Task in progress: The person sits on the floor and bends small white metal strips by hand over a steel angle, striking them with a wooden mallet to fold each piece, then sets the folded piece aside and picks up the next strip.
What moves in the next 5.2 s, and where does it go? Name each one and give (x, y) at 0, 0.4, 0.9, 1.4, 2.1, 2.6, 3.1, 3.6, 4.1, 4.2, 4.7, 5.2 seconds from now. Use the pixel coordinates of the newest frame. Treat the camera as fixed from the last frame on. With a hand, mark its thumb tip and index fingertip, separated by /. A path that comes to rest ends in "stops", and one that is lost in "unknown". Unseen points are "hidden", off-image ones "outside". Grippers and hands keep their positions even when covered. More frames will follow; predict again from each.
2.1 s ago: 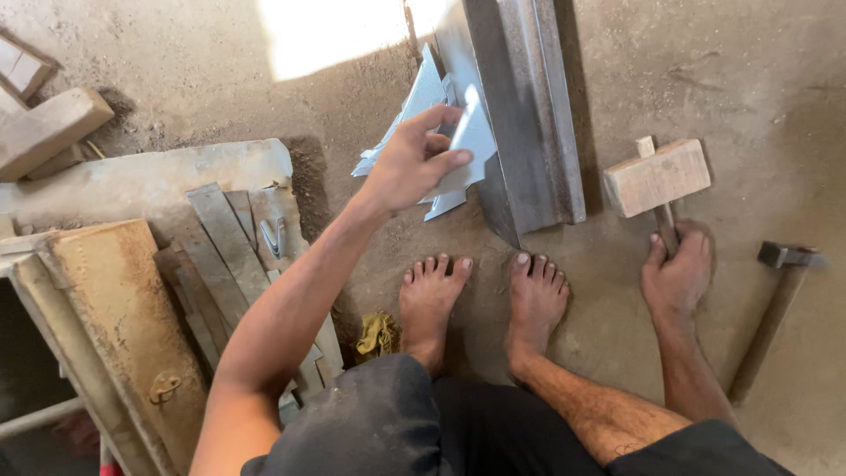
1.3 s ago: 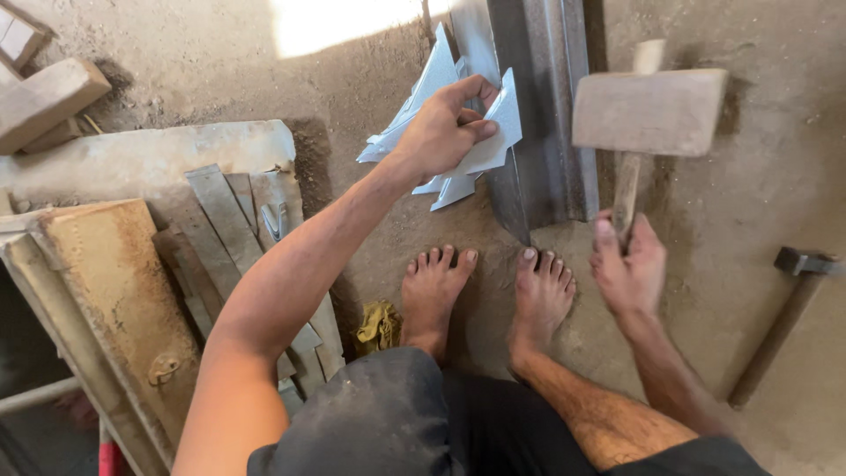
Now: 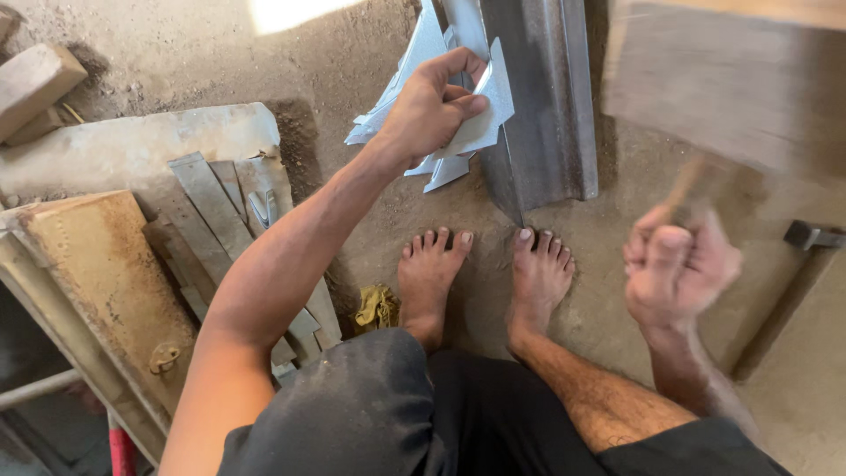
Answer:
wooden mallet: (727, 99) (593, 66) (780, 104) (679, 41) (641, 55) (770, 62) (649, 66) (640, 83) (653, 123) (653, 123) (654, 126) (670, 140)
white sheet-metal corner piece: (486, 108) (485, 107) (489, 104) (487, 98) (487, 95) (551, 64) (552, 63) (552, 63) (552, 212) (533, 220) (485, 97) (485, 95)
left hand: (489, 98)/(487, 84) (484, 99)/(486, 88) (484, 104)/(476, 101) (482, 97)/(470, 93) (488, 101)/(481, 107) (548, 49)/(528, 8) (546, 55)/(546, 28) (542, 51)/(543, 29) (525, 258)/(526, 221) (523, 225)/(520, 205) (467, 94)/(464, 94) (464, 90)/(461, 87)
right hand: (680, 241)/(648, 241) (593, 194)/(598, 214) (666, 217)/(635, 215) (628, 172)/(604, 206) (603, 184)/(583, 210) (702, 206)/(709, 182) (638, 201)/(642, 185) (628, 205)/(647, 186) (556, 243)/(556, 244) (557, 224)/(555, 224) (660, 223)/(678, 218) (623, 239)/(624, 232)

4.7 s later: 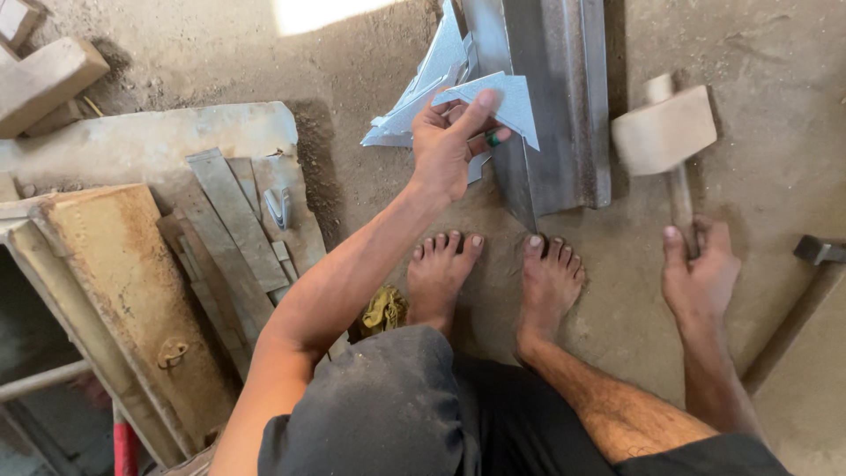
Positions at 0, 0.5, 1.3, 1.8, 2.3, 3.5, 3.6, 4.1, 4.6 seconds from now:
wooden mallet: (666, 138) (688, 150) (810, 123) (662, 132) (713, 75) (784, 97) (612, 95) (754, 86) (652, 98)
white sheet-metal corner piece: (502, 103) (502, 101) (502, 100) (503, 100) (502, 97) (507, 107) (505, 101) (596, 82) (577, 101)
left hand: (484, 99)/(481, 99) (482, 95)/(478, 93) (484, 94)/(481, 95) (484, 92)/(486, 95) (478, 90)/(470, 87) (506, 107)/(487, 76) (506, 106)/(482, 75) (551, 131)/(575, 94) (536, 140)/(556, 103)
right hand: (670, 234)/(688, 229) (637, 247)/(637, 240) (704, 262)/(676, 247) (635, 214)/(631, 229) (652, 196)/(629, 219) (662, 209)/(615, 219) (598, 200)/(582, 226) (698, 190)/(682, 176) (634, 205)/(643, 205)

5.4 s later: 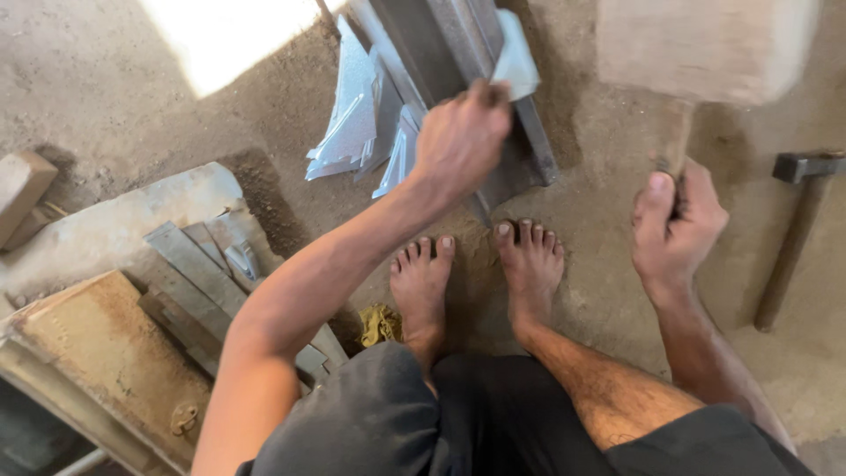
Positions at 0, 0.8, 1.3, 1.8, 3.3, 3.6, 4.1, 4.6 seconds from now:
wooden mallet: (698, 56) (698, 77) (546, 112) (572, 77) (699, 149) (654, 85) (646, 118) (657, 53)
white sheet-metal corner piece: (513, 66) (621, 99) stops
white sheet-metal corner piece: hidden hidden (360, 108) (438, 123) (432, 128) (429, 124) stops
left hand: (492, 128)/(505, 87) (533, 131)/(575, 81) (342, 142)/(346, 111) (426, 130)/(417, 103) (425, 127)/(416, 100) (426, 126)/(416, 105) (425, 127)/(412, 112) (426, 127)/(411, 117)
right hand: (659, 169)/(651, 162) (675, 199)/(657, 192) (562, 202)/(562, 200) (582, 202)/(577, 193) (671, 224)/(647, 241) (611, 197)/(609, 206) (594, 210)/(585, 211) (627, 170)/(596, 195)

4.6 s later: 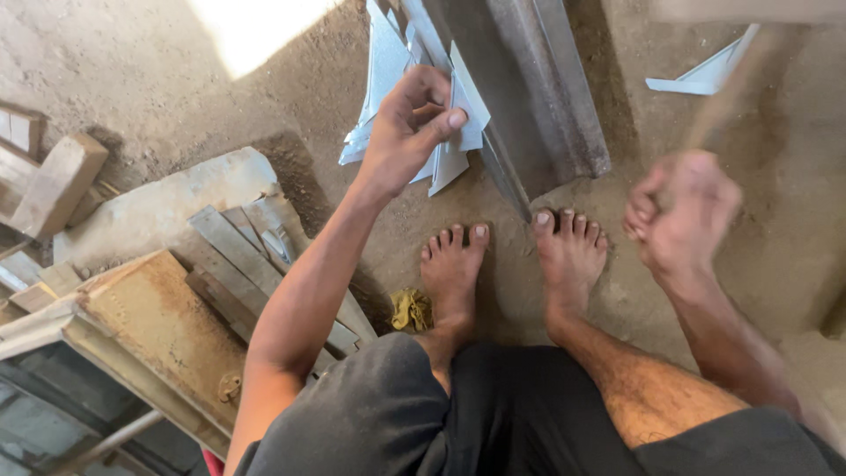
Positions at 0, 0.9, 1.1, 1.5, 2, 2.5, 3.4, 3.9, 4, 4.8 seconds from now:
wooden mallet: (747, 26) (731, 58) (788, 21) (762, 53) (676, 56) (636, 80) (702, 84) (598, 98) (629, 94) (818, 138)
white sheet-metal corner piece: (467, 103) (579, 91) (561, 66) (538, 34) (538, 42) (553, 189) (460, 85) stops
left hand: (465, 112)/(449, 101) (518, 93)/(511, 84) unknown
right hand: (692, 165)/(652, 190) (678, 188)/(666, 188) (723, 175)/(717, 154) (676, 179)/(675, 160) (649, 195)/(662, 173) (591, 228)/(625, 190) (658, 214)/(660, 217) (624, 204)/(648, 217) (631, 197)/(646, 213) (675, 214)/(642, 211)

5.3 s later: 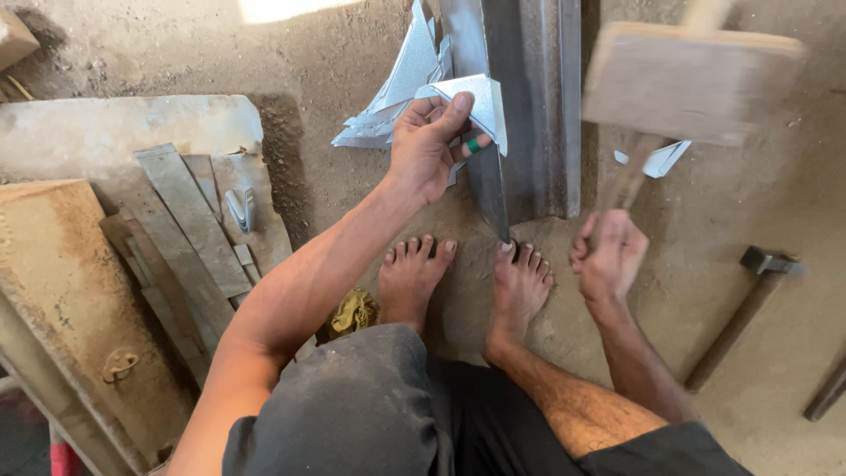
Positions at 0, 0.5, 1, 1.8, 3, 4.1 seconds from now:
wooden mallet: (685, 95) (782, 322) (668, 96) (641, 88) (607, 117) (711, 145)
white sheet-metal corner piece: (478, 103) (484, 105) (483, 104) (480, 102) (547, 116) (573, 107)
left hand: (464, 99)/(462, 104) (486, 104)/(459, 75) (488, 107)/(459, 76) (488, 108)/(461, 72) (510, 156)/(532, 121) (531, 164)/(554, 133)
right hand: (611, 215)/(581, 237) (757, 320)/(667, 275) (616, 229)/(579, 246) (589, 219)/(567, 245) (614, 224)/(617, 217) (652, 236)/(647, 240)

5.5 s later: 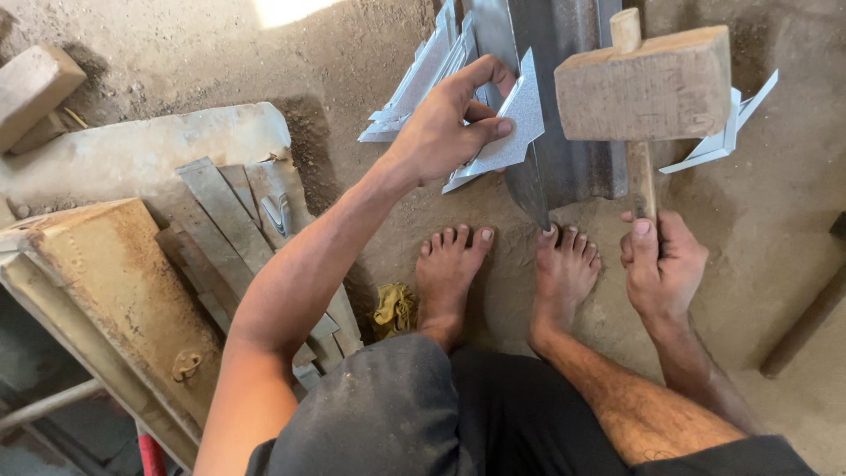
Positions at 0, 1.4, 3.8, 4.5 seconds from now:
wooden mallet: (641, 98) (760, 185) (680, 74) (684, 103)
white sheet-metal corner piece: (516, 122) (511, 116) (579, 50) (589, 214)
left hand: (511, 125)/(506, 94) (505, 120)/(498, 98) outside/(582, 22) (553, 261)/(555, 223)
right hand: (646, 221)/(634, 222) (671, 249)/(648, 248) (662, 213)/(676, 188) (589, 244)/(585, 241)

